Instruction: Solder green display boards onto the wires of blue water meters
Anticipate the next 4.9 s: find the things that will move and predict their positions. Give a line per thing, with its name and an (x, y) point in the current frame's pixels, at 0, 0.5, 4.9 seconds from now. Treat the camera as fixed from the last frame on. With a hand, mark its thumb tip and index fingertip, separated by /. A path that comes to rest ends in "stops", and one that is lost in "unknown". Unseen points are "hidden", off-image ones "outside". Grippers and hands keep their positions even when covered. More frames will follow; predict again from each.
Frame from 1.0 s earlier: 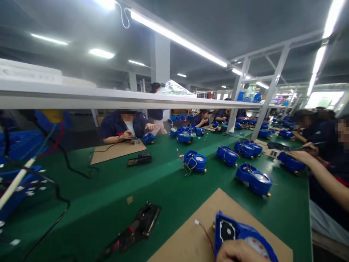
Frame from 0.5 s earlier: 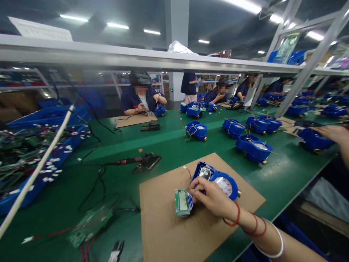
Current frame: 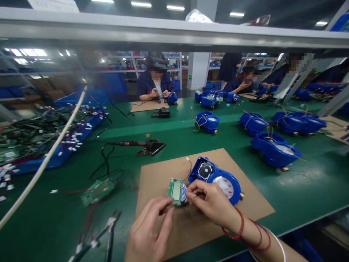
black-handled wire cutters: (108, 231) (108, 231) (181, 209)
left hand: (170, 215)/(172, 204) (171, 202)/(174, 197) (178, 222)/(176, 203)
right hand: (189, 195)/(187, 196) (189, 198)/(186, 199) (192, 192)/(183, 190)

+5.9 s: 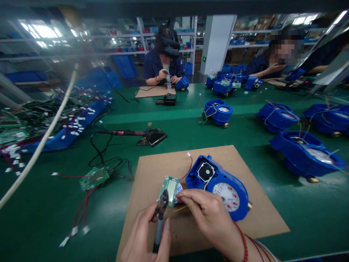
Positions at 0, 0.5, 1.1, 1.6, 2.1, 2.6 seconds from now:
black-handled wire cutters: (160, 217) (169, 213) (172, 213) (178, 204) (133, 184) (132, 176)
left hand: (168, 219)/(159, 204) (173, 212)/(166, 201) (170, 213)/(168, 200) (173, 209)/(173, 195) (144, 189)/(134, 179) (173, 214)/(171, 177)
right hand: (186, 201)/(175, 197) (186, 199)/(177, 197) (185, 207)/(183, 205) (191, 203)/(184, 205) (190, 201)/(183, 200) (188, 193)/(184, 195)

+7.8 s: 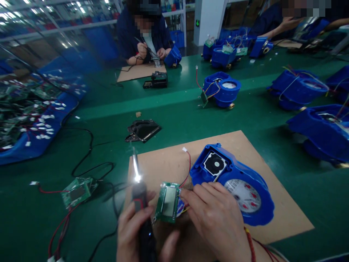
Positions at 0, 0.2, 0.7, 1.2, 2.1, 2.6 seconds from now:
green display board with battery: (168, 202) (170, 201) (172, 195) (174, 193) (177, 196) (177, 197)
black and red soldering iron: hidden (152, 198) (158, 200) (161, 189) (167, 191) (166, 187)
right hand: (188, 198)/(183, 196) (187, 198)/(183, 197) (189, 197)/(185, 201) (187, 200)/(182, 195) (191, 201)/(186, 204) (193, 205)/(186, 203)

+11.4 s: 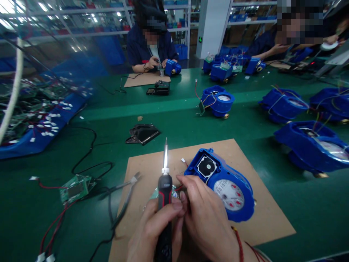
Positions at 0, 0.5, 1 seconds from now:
black and red soldering iron: (165, 195) (158, 190) (156, 189)
left hand: (177, 216)/(179, 202) (171, 207)/(172, 193) (167, 208)/(168, 193)
right hand: (186, 196)/(178, 179) (189, 203)/(180, 194) (190, 206)/(182, 211)

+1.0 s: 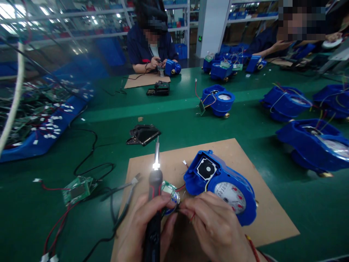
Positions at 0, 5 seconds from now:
right hand: (190, 208)/(182, 212) (185, 196)/(182, 205)

